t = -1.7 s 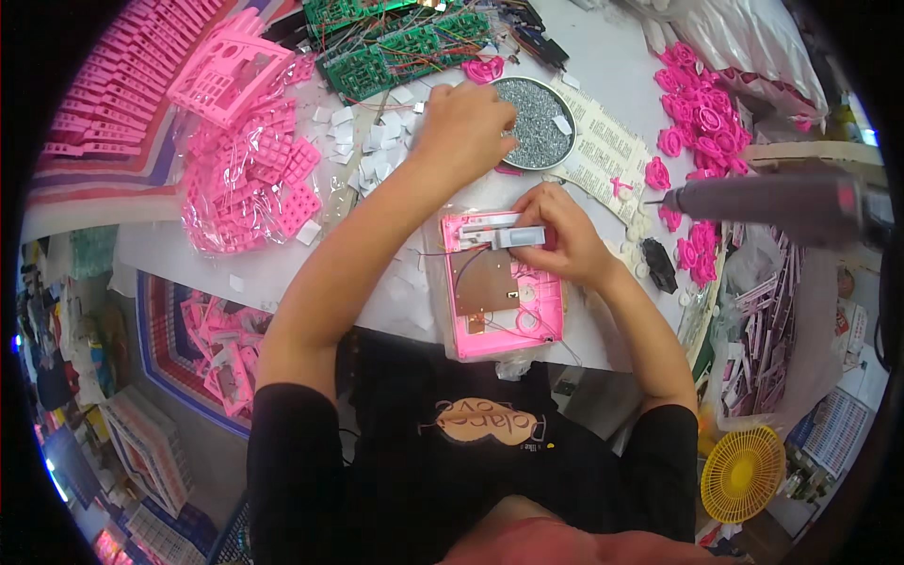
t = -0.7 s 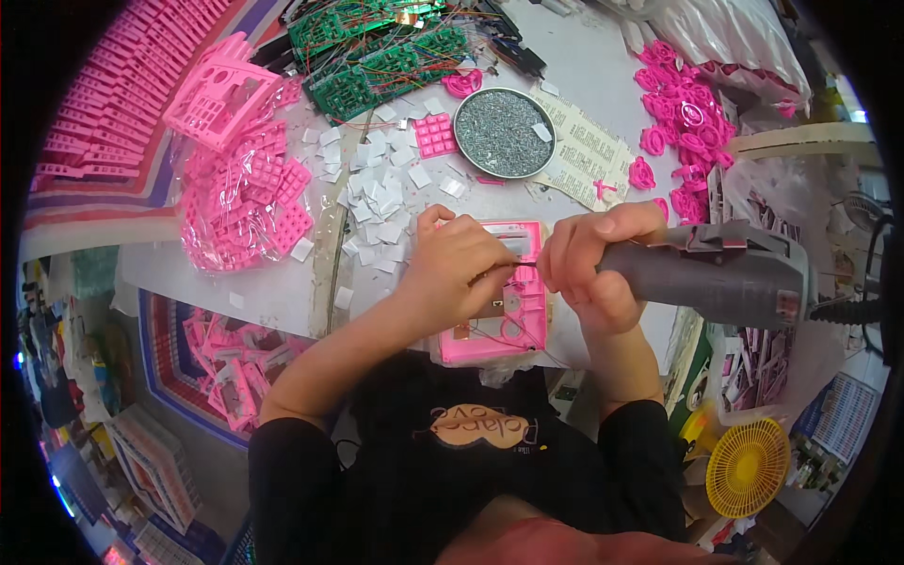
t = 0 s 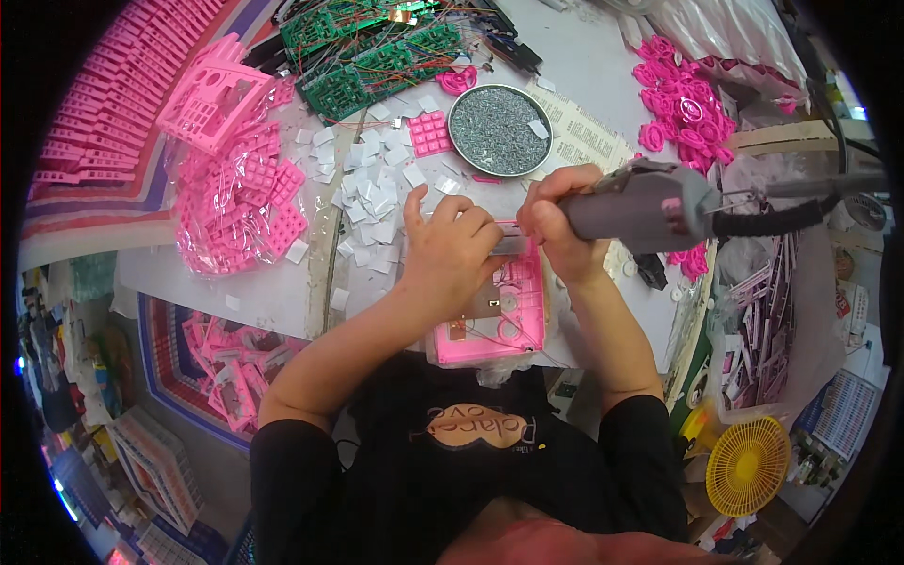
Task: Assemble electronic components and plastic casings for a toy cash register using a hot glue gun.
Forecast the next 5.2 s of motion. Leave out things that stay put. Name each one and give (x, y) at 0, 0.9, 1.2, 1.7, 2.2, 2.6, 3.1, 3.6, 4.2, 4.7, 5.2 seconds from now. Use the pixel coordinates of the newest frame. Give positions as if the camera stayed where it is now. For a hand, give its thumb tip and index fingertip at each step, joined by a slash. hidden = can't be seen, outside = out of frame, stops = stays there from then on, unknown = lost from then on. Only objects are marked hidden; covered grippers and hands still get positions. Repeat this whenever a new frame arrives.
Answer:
pink casing with wired board: (490, 301) (238, 423) hidden hidden hidden hidden hidden hidden hidden hidden hidden
grey electric screwdriver: (629, 212) (705, 137) stops
round pink knob: (658, 208) (658, 208) (664, 197) (508, 300) (510, 297) (503, 303) hidden hidden hidden hidden hidden
pink casing with keypad holes: (215, 102) (215, 102) (215, 102) (215, 102) (215, 102) (234, 100) (500, 251) (482, 257) (518, 287) (492, 273) (481, 279)
Hello Kitty printed card: hidden hidden hidden hidden hidden hidden (789, 308) (770, 292) (560, 332) (517, 309) (502, 316)
left hand: (495, 262)/(499, 237) (218, 395)/(208, 371) (361, 355)/(361, 330) (483, 347)/(502, 319) (464, 322)/(484, 284) (207, 98)/(189, 84) (427, 248)/(389, 122) (427, 279)/(436, 235) (466, 296)/(476, 289) (458, 305)/(397, 222) (454, 317)/(392, 234)
right hand: (529, 206)/(544, 184) (670, 235)/(679, 216) (646, 205)/(649, 179) (514, 295)/(515, 278) (520, 286)/(528, 273) (512, 294)/(521, 280) (520, 319)/(508, 250) (747, 278)/(767, 286) (543, 347)/(582, 282) (502, 342)/(516, 279) (487, 356)/(504, 281)

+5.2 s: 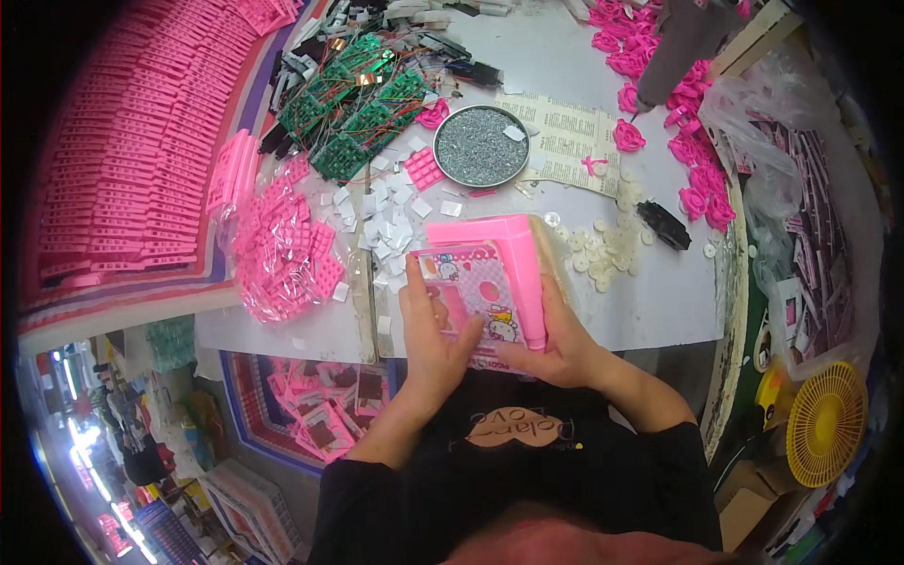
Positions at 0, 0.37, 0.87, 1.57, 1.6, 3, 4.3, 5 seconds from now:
pink casing with keypad holes: (487, 282) (476, 283) (466, 274) (465, 263) (469, 259) (500, 292) stops
Hello Kitty printed card: (470, 304) (467, 298) (446, 291) (442, 284) (448, 280) hidden hidden hidden
left hand: (478, 322)/(407, 262) (414, 270)/(407, 250) (391, 265)/(396, 248) (387, 261)/(418, 263) (391, 267)/(422, 267) (472, 312)/(482, 295) (504, 335)/(510, 321) (448, 245)/(448, 229)
right hand: (502, 349)/(507, 279) (510, 343)/(504, 267) (526, 348)/(513, 282) (520, 322)/(514, 285) (520, 322)/(515, 284) (553, 303)/(533, 264) (536, 294)/(533, 279) (538, 289)/(538, 275)

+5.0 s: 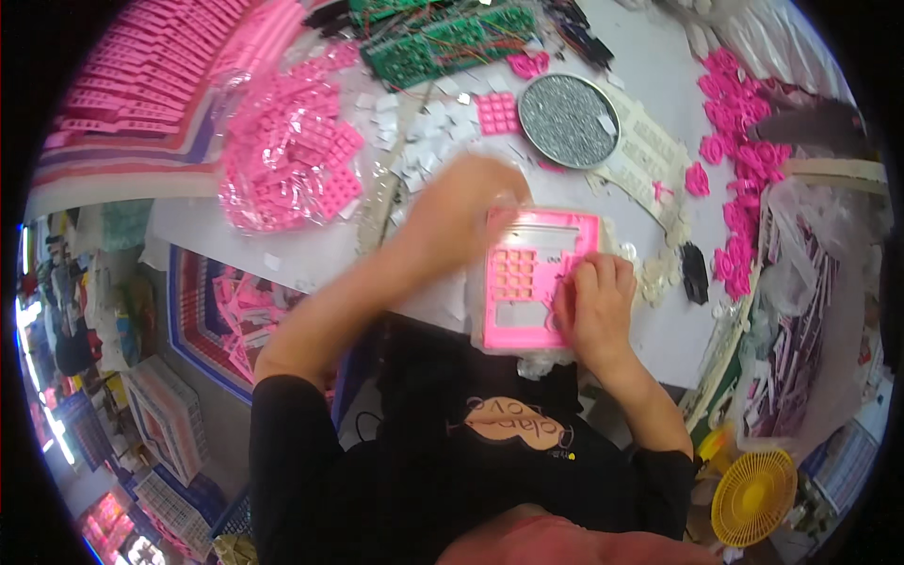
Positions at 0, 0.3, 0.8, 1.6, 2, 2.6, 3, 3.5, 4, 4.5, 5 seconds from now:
brown-backed wired circuit board: (395, 62) (395, 62) (388, 37) outside (553, 294) (498, 271) (495, 269) (177, 306) (159, 348) (291, 305) (281, 308)
green circuit board panel: (477, 37) (477, 37) (462, 34) (516, 110) stops
pink button keypad: hidden hidden hidden hidden hidden hidden hidden hidden hidden (533, 270) (513, 283)
left hand: (503, 210)/(511, 193) (394, 51)/(360, 50) (395, 44)/(375, 40) (306, 24)/(290, 12) (509, 323)/(511, 283) (470, 252)/(485, 226) (458, 250)/(474, 220) (180, 298)/(180, 268) (162, 348)/(159, 324) (280, 295)/(288, 269) (269, 301)/(281, 278)
right hand: (566, 286)/(575, 275) (568, 291)/(585, 273) (584, 293)/(598, 278) (555, 140)/(513, 129) (584, 272)/(574, 237) (631, 280)/(633, 267) (612, 306)/(628, 266) (471, 186)/(464, 169) (367, 145)/(358, 134) (539, 291)/(543, 279) (525, 297)/(525, 262)

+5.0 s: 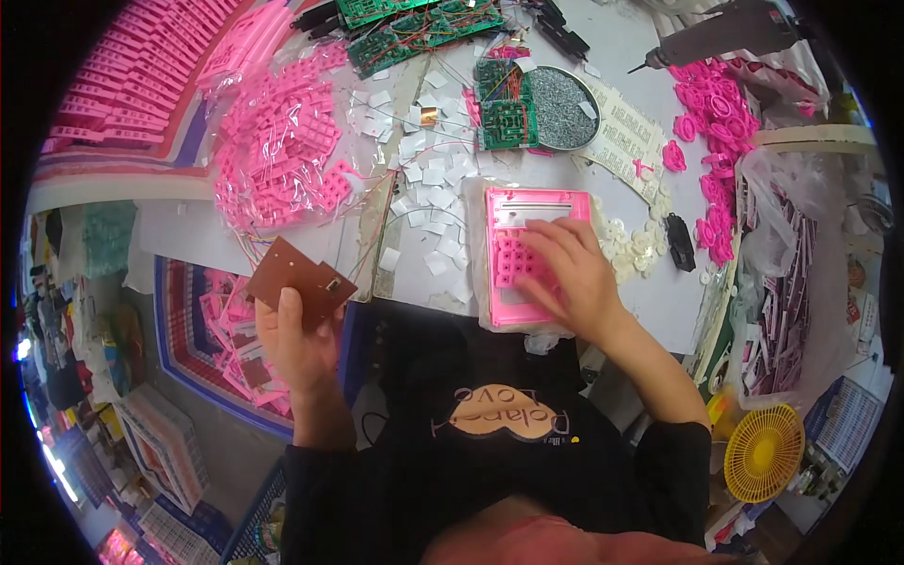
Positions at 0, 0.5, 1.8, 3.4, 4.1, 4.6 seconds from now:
brown-backed wired circuit board: (299, 284) (307, 281) (407, 294) (524, 235) (510, 245) (504, 255)
left hand: (278, 286)/(290, 264) (284, 282)/(293, 258) (401, 306)/(420, 257) (477, 336)/(473, 301) (482, 283)/(494, 258) (500, 318)/(502, 279)
right hand: (529, 272)/(527, 237) (524, 245)/(516, 226) (460, 272)/(439, 261) (529, 228)/(519, 207) (513, 232)/(504, 203) (534, 291)/(515, 262)

